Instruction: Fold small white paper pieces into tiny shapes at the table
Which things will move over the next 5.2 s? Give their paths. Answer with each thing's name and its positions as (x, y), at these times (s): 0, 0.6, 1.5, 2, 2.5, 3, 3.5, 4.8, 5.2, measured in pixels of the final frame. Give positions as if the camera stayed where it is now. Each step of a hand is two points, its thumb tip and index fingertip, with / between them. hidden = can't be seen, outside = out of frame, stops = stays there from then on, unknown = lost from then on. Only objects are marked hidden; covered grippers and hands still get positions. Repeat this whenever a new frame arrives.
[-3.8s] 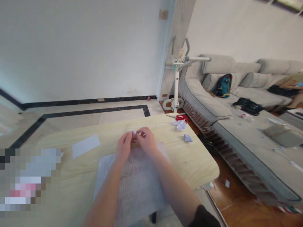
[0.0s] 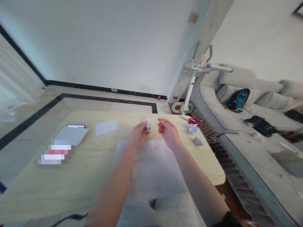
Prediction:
small white folded paper: hidden (151, 126) (152, 122) (153, 123) (201, 132) (200, 139) (200, 139) (191, 140) (173, 149)
right hand: (161, 122)/(159, 121) (153, 125)/(152, 128) (154, 126)/(152, 124) (154, 126)/(153, 126) (200, 133)/(200, 135) (202, 141)/(203, 142) (203, 141)/(204, 142) (192, 142)/(192, 144) (175, 149)/(176, 150)

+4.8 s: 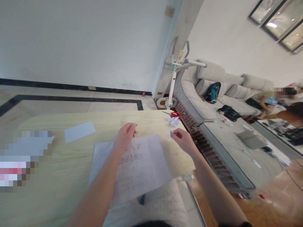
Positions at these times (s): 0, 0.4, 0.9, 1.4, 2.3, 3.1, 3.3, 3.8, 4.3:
small white folded paper: (171, 133) (155, 144) (151, 143) (151, 143) hidden hidden hidden hidden hidden
grey-white folded paper shape: (180, 133) (180, 133) (181, 132) (167, 129) (142, 128) (138, 128) (138, 127) (137, 128) (140, 127)
left hand: (135, 125)/(137, 127) (136, 127)/(139, 129) (135, 127)/(138, 129) (136, 126)/(140, 128) (140, 130)/(142, 127) (136, 131)/(137, 125) (135, 130)/(135, 123) (134, 131)/(138, 126) (136, 128)/(139, 125)
right hand: (172, 134)/(173, 136) (157, 143)/(158, 144) (179, 134)/(180, 131) (165, 131)/(165, 126) (143, 131)/(142, 125) (144, 131)/(140, 124) (143, 129)/(139, 123) (142, 130)/(139, 124) (143, 128)/(141, 124)

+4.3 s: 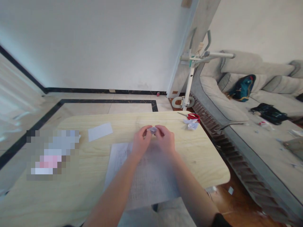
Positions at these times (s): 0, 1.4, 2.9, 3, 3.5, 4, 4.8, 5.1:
right hand: (157, 131)/(154, 127) (157, 134)/(155, 133) (154, 135)/(149, 130) (156, 134)/(151, 128) (159, 135)/(154, 128) (160, 135)/(154, 128) (160, 136)/(153, 128) (160, 138)/(152, 128)

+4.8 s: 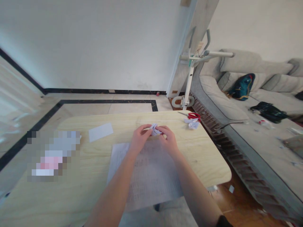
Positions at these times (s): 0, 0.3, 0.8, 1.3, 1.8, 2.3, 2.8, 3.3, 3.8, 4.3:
right hand: (161, 136)/(154, 128) (161, 137)/(153, 127) (160, 138)/(154, 127) (161, 135)/(156, 128) (160, 136)/(156, 128) (159, 136)/(155, 128) (160, 130)/(158, 128) (159, 130)/(158, 128) (161, 129)/(159, 129) (158, 131)/(156, 130)

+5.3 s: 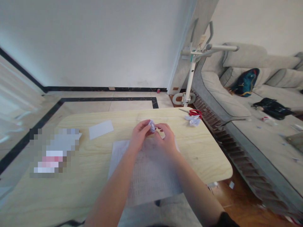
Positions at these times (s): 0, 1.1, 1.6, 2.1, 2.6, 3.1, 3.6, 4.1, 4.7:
left hand: (150, 125)/(151, 121) (151, 126)/(153, 122) (156, 131)/(156, 123) (156, 130)/(155, 125) (155, 128)/(156, 125) (154, 128)/(156, 124) (154, 128)/(157, 127) stops
right hand: (157, 133)/(154, 126) (156, 133)/(154, 125) (158, 129)/(157, 124) (160, 127)/(160, 124) (159, 128)/(157, 125) stops

